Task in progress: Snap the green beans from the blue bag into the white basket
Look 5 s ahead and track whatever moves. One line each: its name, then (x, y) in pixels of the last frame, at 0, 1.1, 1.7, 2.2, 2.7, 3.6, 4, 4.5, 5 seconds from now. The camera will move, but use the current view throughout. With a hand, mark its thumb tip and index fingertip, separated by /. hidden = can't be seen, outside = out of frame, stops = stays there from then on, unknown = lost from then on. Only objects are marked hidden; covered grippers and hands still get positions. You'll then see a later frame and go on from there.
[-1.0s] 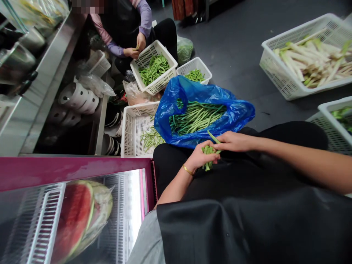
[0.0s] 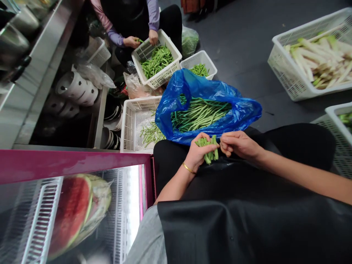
bunch of snapped bean pieces: hidden hidden hidden hidden (203, 145) (206, 147) (202, 144) (212, 143) (208, 151)
long green bean: hidden hidden (201, 130) (215, 135) (217, 140) (218, 131) (213, 136) (214, 141) hidden
left hand: (215, 145)/(207, 141) (222, 141)/(223, 145) (205, 123)/(211, 127) (215, 139)/(216, 147) (205, 132)/(203, 138) (216, 138)/(215, 144) (201, 128)/(202, 135) (212, 135)/(213, 142) (210, 153)/(210, 152)
right hand: (220, 140)/(225, 150) (198, 121)/(198, 120) (224, 140)/(223, 142) (223, 117)/(223, 118) (223, 150)/(225, 151) (221, 125)/(223, 127) (219, 137)/(224, 140) (213, 136)/(221, 146) (219, 128)/(217, 129)

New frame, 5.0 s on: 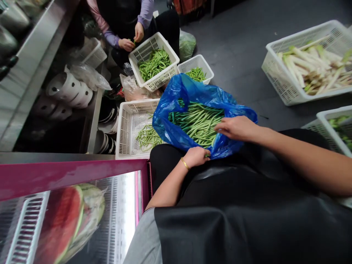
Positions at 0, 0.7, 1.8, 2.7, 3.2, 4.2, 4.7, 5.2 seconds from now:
bunch of snapped bean pieces: (207, 155) (205, 140) (205, 150) (192, 149) (208, 143) (208, 149) (212, 151) (198, 149)
long green bean: hidden (212, 135) (214, 144) hidden hidden hidden hidden hidden
long green bean: hidden hidden hidden hidden (209, 128) (214, 140) (220, 152) hidden
left hand: (209, 158)/(209, 157) (212, 128)/(212, 130) (213, 141)/(210, 148) (195, 142)/(196, 143) (219, 135)/(219, 135) (213, 138)/(210, 142) (228, 157)/(220, 151) (202, 154)/(201, 153)
right hand: (218, 133)/(216, 134) (218, 146)/(216, 148) (210, 148)/(214, 145) (203, 128)/(204, 130) (223, 155)/(227, 158) (212, 147)/(215, 148) (222, 149)/(226, 156) (216, 134)/(216, 135)

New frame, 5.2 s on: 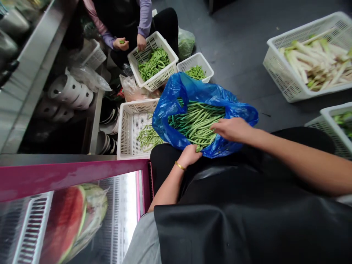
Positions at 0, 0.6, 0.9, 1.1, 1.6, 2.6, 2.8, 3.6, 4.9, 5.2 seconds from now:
bunch of snapped bean pieces: (198, 148) (209, 143) (195, 143) (201, 154) (187, 143) (201, 151) (207, 150) (199, 147) (206, 150) (202, 150)
long green bean: hidden (218, 133) (204, 136) (212, 144) (209, 140) (211, 144) (217, 144) hidden hidden hidden
long green bean: hidden hidden hidden hidden hidden hidden hidden (191, 131) (215, 132) (213, 140)
left hand: (202, 153)/(201, 152) (216, 127)/(218, 127) (204, 136)/(202, 127) (210, 146)/(210, 142) (189, 132)/(190, 136) (208, 138)/(207, 142) (216, 140)/(217, 144) (204, 134)/(203, 135) (207, 140)/(206, 141) (215, 147)/(210, 146)
right hand: (216, 133)/(216, 133) (218, 145)/(218, 145) (222, 156)/(222, 158) (216, 123)/(215, 130) (205, 137)/(205, 140) (212, 139)/(214, 146) unknown

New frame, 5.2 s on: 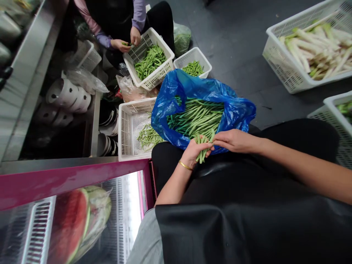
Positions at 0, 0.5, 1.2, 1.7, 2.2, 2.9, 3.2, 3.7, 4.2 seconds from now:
bunch of snapped bean pieces: (202, 148) (203, 149) (207, 150) (208, 152) (204, 151) (204, 148) (202, 150) (198, 141) (206, 146)
long green bean: (212, 137) (214, 128) (216, 140) (214, 145) hidden hidden hidden hidden hidden
long green bean: hidden hidden hidden hidden hidden hidden hidden (195, 130) (204, 136)
left hand: (214, 145)/(209, 143) (216, 144)/(212, 137) (217, 145)/(213, 143) (220, 151)/(213, 146) (214, 153)/(216, 144) (213, 142)/(210, 138) (211, 145)/(208, 138) (203, 132)/(200, 129) (212, 137)/(208, 133)
right hand: (214, 145)/(216, 147) (225, 139)/(224, 142) (212, 145)/(215, 148) (216, 147)/(224, 150) (214, 128)/(218, 125) (213, 123)/(213, 124) (195, 110)/(198, 109) (213, 144)/(213, 145) (227, 120)/(230, 129)

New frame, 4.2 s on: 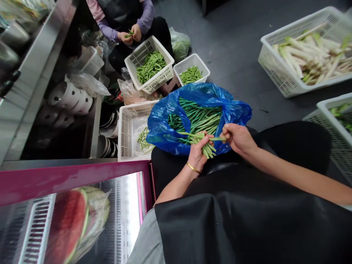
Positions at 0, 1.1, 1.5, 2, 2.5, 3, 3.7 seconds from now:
bunch of snapped bean pieces: (205, 147) (201, 155) (194, 147) (199, 153) (200, 150) (191, 147) (204, 152)
long green bean: (202, 137) (211, 132) (207, 161) (209, 142) hidden hidden hidden
left hand: (210, 138)/(206, 134) (207, 147)/(208, 148) (194, 133)/(194, 138) (211, 149)/(207, 146) (210, 149)/(209, 142) (199, 139)/(197, 136) (213, 146)/(207, 139)
right hand: (224, 121)/(227, 130) (207, 133)/(213, 133) (206, 161)/(207, 161) (213, 143)/(217, 141) (232, 153)/(240, 157) (202, 110)/(202, 112) (229, 158)/(231, 156)

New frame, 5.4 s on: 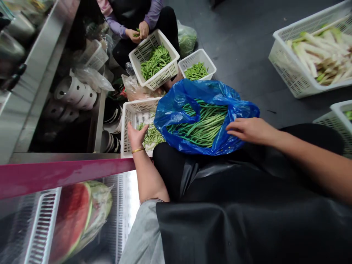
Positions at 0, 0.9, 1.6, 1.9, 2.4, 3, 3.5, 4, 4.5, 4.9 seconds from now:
long green bean: hidden (213, 134) (205, 131) (211, 130) (201, 146) (213, 143) (211, 141) (210, 150) (213, 148) (205, 150)
long green bean: hidden hidden hidden hidden hidden hidden hidden (214, 137) (228, 124) (223, 136)
left hand: (145, 125)/(132, 121) (222, 134)/(220, 135) (203, 142)/(206, 142) (205, 146)/(207, 151) (188, 131)/(189, 135) (214, 144)/(215, 151) (222, 128)/(215, 134) (212, 134)/(214, 137) (225, 152)/(222, 156) (208, 134)/(208, 142)
right hand: (220, 131)/(219, 131) (227, 166)/(230, 168) (204, 123)/(204, 127) (218, 114)/(213, 119) (208, 133)/(206, 136) (211, 135)/(214, 141) (218, 158)/(217, 159) (220, 139)/(226, 148) (224, 124)/(223, 129) (213, 146)/(215, 149)

